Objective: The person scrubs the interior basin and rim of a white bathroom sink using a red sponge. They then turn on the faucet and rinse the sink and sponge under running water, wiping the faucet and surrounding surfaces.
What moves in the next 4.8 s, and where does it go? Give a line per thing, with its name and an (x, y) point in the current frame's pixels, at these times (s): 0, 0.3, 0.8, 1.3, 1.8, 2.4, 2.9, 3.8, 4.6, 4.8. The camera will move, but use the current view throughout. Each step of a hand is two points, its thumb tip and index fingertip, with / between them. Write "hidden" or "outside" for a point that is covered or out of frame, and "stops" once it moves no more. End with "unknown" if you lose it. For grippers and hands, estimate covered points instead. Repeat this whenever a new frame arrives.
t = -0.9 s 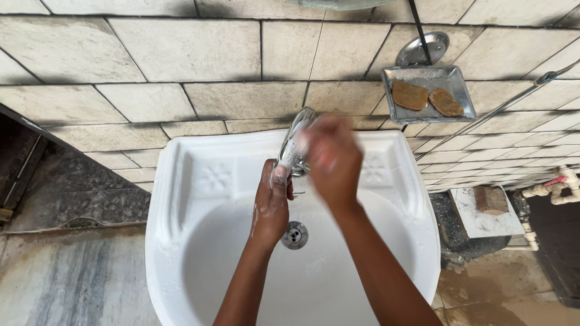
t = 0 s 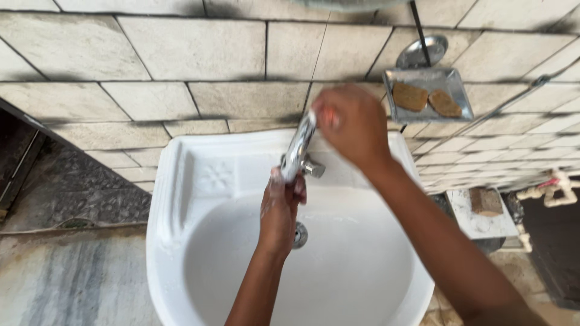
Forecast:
red sponge: (330, 119) (329, 131) (328, 150) (328, 169) (343, 143) (284, 195) (292, 147) (319, 146) (319, 156) (317, 140)
curved chrome faucet spout: (300, 144) (307, 129) (309, 139) (307, 142) (308, 144) (314, 146) (320, 147) (342, 148) (336, 136) (337, 133)
left hand: (273, 168)/(300, 172) (279, 169)/(306, 172) (283, 172)/(300, 167) (283, 168)/(306, 179) (286, 170)/(304, 180) (270, 181)/(281, 174) (295, 155)/(281, 117) (331, 147)/(328, 124) (328, 167)/(324, 135) (325, 154)/(317, 126)
right hand: (317, 107)/(318, 106) (287, 171)/(291, 172) (302, 172)/(303, 175) (322, 152)/(324, 155) (338, 125)/(337, 133) (342, 140)/(337, 127) (338, 150)/(313, 146) (365, 141)/(353, 119) (352, 141)/(341, 110) (353, 138)/(342, 109)

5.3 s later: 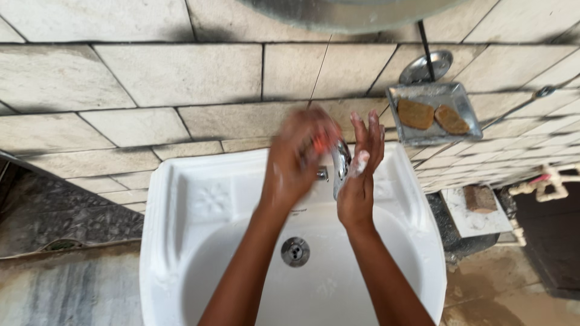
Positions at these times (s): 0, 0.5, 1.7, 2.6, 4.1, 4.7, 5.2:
red sponge: (320, 142) (308, 119) (348, 200) (327, 121) (309, 151) (313, 142) (310, 135)
curved chrome faucet spout: (341, 159) (335, 151) (321, 165) (304, 148) (286, 129) (286, 134) (304, 156)
left hand: (329, 136)/(336, 125) (308, 125)/(320, 105) (280, 212)/(283, 187) (298, 182)/(302, 174) (264, 131)/(256, 148) (263, 133)/(257, 151) (309, 182)/(291, 169)
right hand: (367, 152)/(360, 114) (367, 154)/(356, 117) (341, 202)/(344, 182) (325, 133)/(320, 111) (303, 153)/(300, 127) (309, 150)/(310, 118) (304, 160)/(303, 118)

